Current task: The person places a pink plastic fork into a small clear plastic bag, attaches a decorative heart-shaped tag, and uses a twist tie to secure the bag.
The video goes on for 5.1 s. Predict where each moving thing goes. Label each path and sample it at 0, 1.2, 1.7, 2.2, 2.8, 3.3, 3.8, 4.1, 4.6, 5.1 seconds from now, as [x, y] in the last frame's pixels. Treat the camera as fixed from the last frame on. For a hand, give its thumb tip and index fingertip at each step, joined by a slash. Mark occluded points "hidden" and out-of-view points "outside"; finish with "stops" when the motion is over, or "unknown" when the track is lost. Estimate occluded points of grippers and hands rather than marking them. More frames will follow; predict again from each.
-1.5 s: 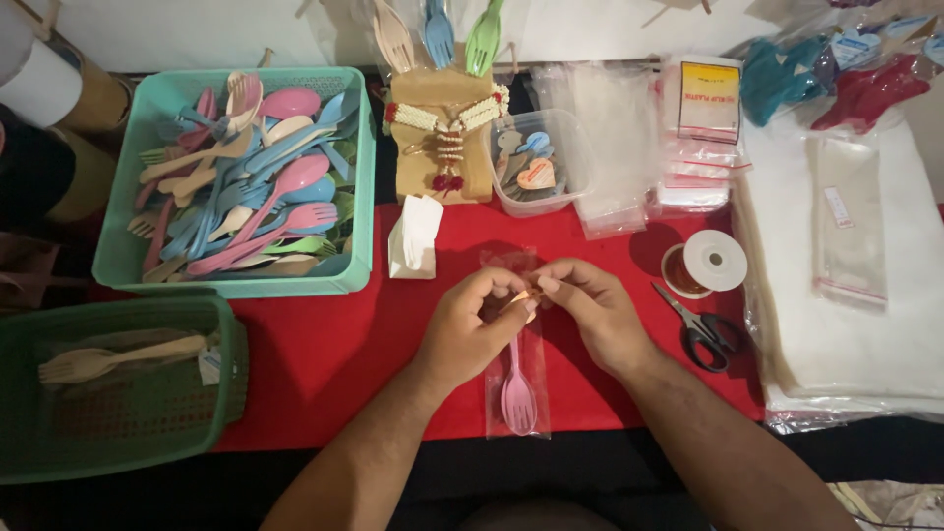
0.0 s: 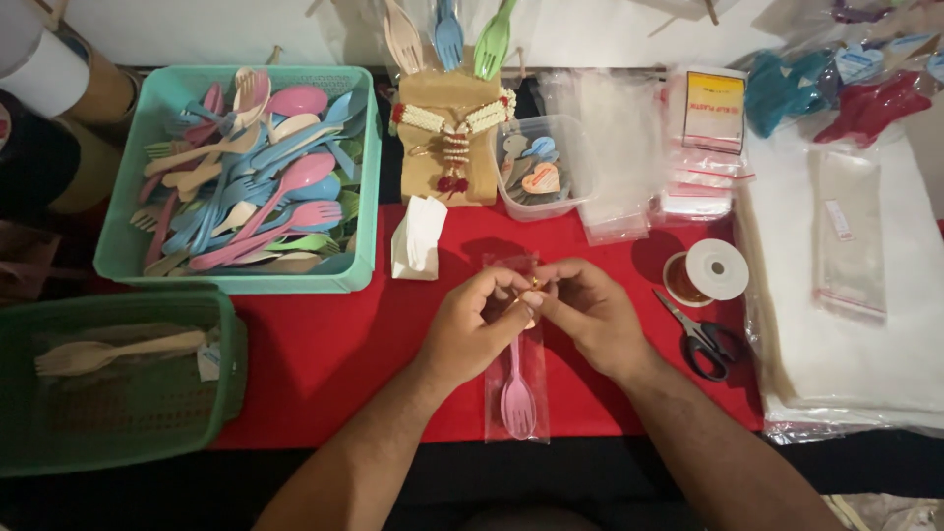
clear bag with pink fork and spoon: [516, 364] [516, 364] [518, 350] [511, 334] [519, 342] [518, 342] [527, 349] stops
orange heart-shaped tag: [527, 304] [540, 288] [570, 282] [572, 296] [553, 303] [556, 300] [558, 303] [558, 303] [561, 299] [564, 296]
gold twist tie: [534, 283] [541, 262] [565, 252] [552, 270] [533, 282] [533, 274] [532, 288] stops
left hand: [529, 306]/[528, 293] [526, 307]/[507, 275] [524, 300]/[500, 293] [515, 279]/[514, 262] [526, 288]/[524, 274] [526, 289]/[523, 273] [532, 302]/[539, 276] [528, 300]/[542, 277] [521, 293]/[521, 281] [508, 290]/[535, 282]
right hand: [539, 300]/[540, 275] [545, 285]/[548, 275] [579, 253]/[569, 255] [569, 267]/[566, 265] [550, 274]/[548, 277] [550, 279]/[546, 287] [553, 282]/[545, 283] stops

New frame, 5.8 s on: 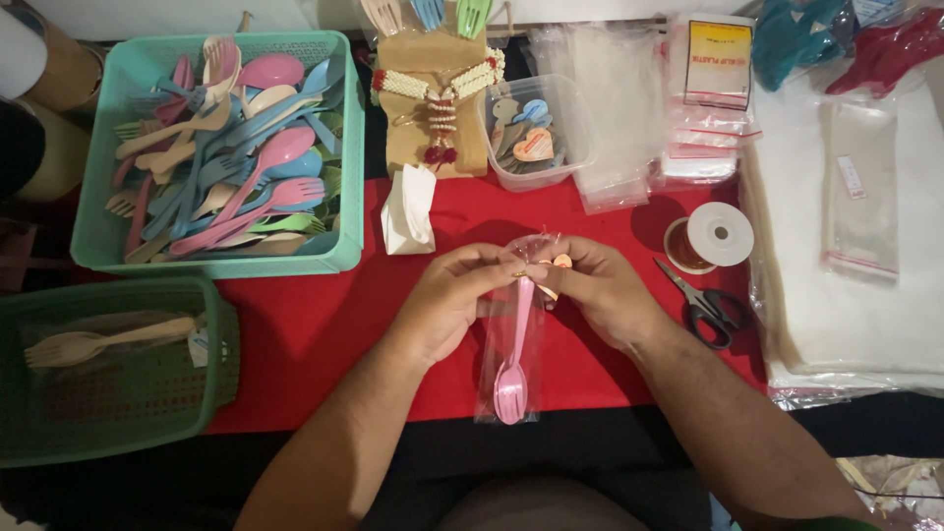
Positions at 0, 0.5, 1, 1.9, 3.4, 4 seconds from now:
clear bag with pink fork and spoon: [515, 335] [508, 335] [512, 328] [485, 334] [487, 340] [487, 341]
orange heart-shaped tag: [555, 276] [556, 273] [566, 261] [531, 279] hidden hidden
gold twist tie: [524, 270] [517, 268] [521, 265] [515, 260] [532, 291] [538, 294]
left hand: [504, 266]/[515, 263] [501, 263]/[520, 252] [503, 269]/[526, 259] [494, 251]/[514, 242] [503, 269]/[522, 265] [513, 268]/[532, 272]
right hand: [538, 269]/[535, 269] [537, 266]/[530, 263] [541, 265]/[540, 265] [552, 260]/[530, 265] [548, 285]/[515, 269] [540, 274]/[528, 279]

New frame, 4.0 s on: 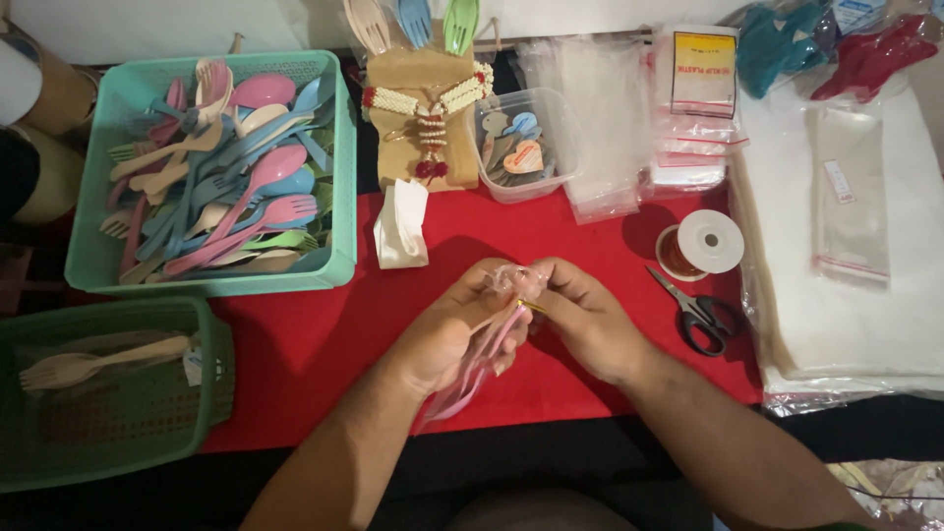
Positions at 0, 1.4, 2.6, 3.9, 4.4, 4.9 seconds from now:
orange heart-shaped tag: hidden [523, 309] [535, 324] [528, 338] [537, 327] [543, 325]
left hand: [503, 281]/[523, 284] [498, 283]/[511, 278] [499, 293]/[518, 290] [499, 303]/[513, 295] [501, 299]/[511, 297] [504, 307]/[514, 305]
right hand: [531, 286]/[520, 291] [539, 318]/[534, 291] [543, 313]/[536, 299] [532, 320]/[528, 307] [529, 313]/[527, 300] [531, 299]/[517, 312]

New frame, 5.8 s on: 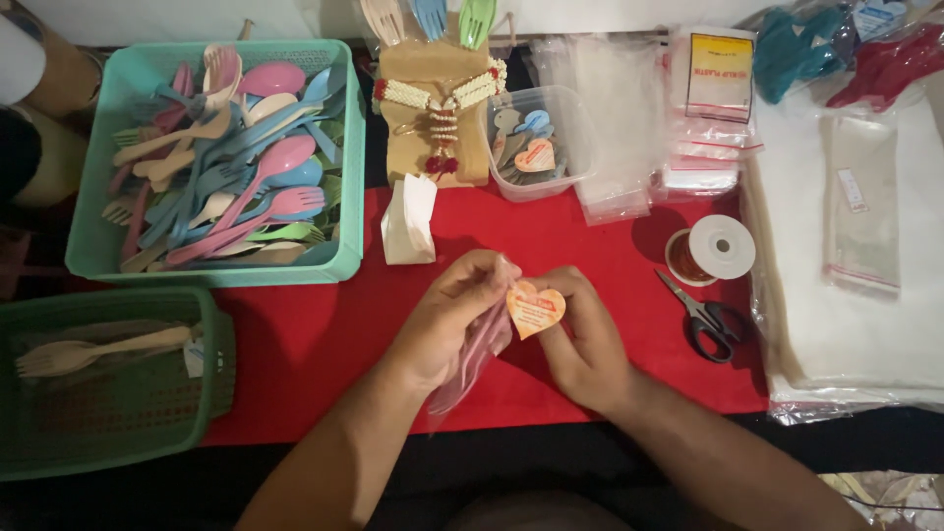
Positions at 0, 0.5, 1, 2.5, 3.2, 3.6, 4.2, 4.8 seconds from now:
clear bag with pink fork and spoon: [476, 345] [480, 358] [483, 364] [479, 359] [489, 357] [492, 353] [497, 383] [484, 384]
orange heart-shaped tag: [535, 307] [542, 315] [556, 343] [524, 308] [533, 306] [537, 291] [529, 338] [534, 355]
left hand: [496, 276]/[511, 274] [509, 282]/[521, 285] [523, 314]/[535, 310] [501, 279]/[515, 280] [503, 282]/[511, 276] [498, 274]/[507, 270] [523, 302]/[537, 293] [508, 287]/[508, 309]
right hand: [540, 311]/[533, 290] [542, 310]/[551, 289] [555, 302]/[540, 327] [546, 307]/[541, 290] [542, 311]/[538, 306] [545, 316]/[562, 270] [539, 315]/[550, 302] [554, 324]/[553, 336]

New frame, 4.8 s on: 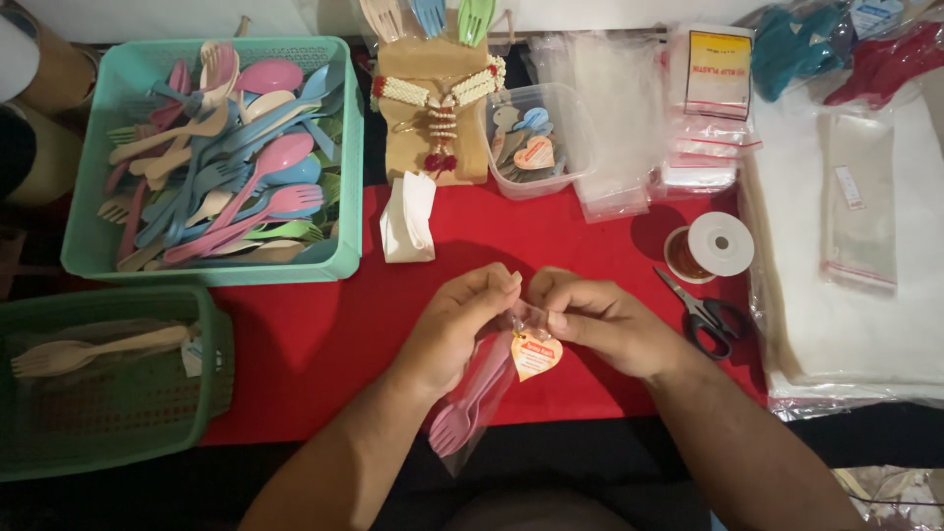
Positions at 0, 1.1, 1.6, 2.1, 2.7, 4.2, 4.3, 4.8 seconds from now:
clear bag with pink fork and spoon: [484, 383] [485, 365] [488, 359] [502, 301] [250, 287] [124, 390] stops
orange heart-shaped tag: [534, 354] [529, 327] [533, 325] [549, 289] [203, 351] [211, 400] stops
pink plastic spoon: [260, 174] [260, 174] [260, 174] [260, 174] [260, 174] [260, 174] [271, 194] [264, 184]
left hand: [507, 287]/[507, 309] [500, 274]/[504, 284] [497, 270]/[508, 280] [517, 321]/[493, 279] [162, 363]/[163, 342] [270, 246]/[234, 222] [286, 232]/[240, 227] [253, 210]/[235, 218]
right hand: [554, 323]/[552, 336] [550, 299]/[539, 302] [555, 296]/[545, 310] [619, 240]/[590, 243] [610, 237]/[592, 253] [563, 284]/[559, 296] [560, 284]/[558, 295] [555, 286]/[552, 297]

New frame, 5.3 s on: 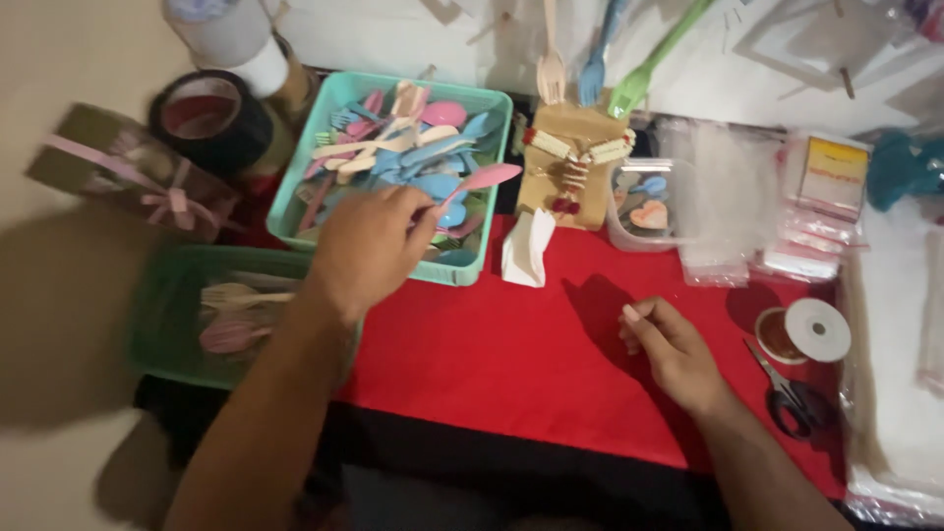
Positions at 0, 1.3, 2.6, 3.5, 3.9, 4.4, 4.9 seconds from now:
pink plastic spoon: [459, 190] [610, 327] stops
pink plastic fork: [421, 220] [421, 220] [440, 227] [569, 247] [574, 304] stops
folded white tissue: [527, 248] [527, 248] [527, 248] [527, 248] [527, 248] [537, 239] [568, 244]
left hand: [438, 215]/[425, 215] [604, 340]/[585, 346] [430, 236]/[432, 221] [563, 264]/[559, 251] [586, 305]/[573, 290] [566, 268]/[532, 239] [557, 251]/[548, 242]
right hand: [632, 316]/[627, 327] [615, 337]/[617, 333] [610, 462]/[624, 464] [650, 293]/[653, 298] stops

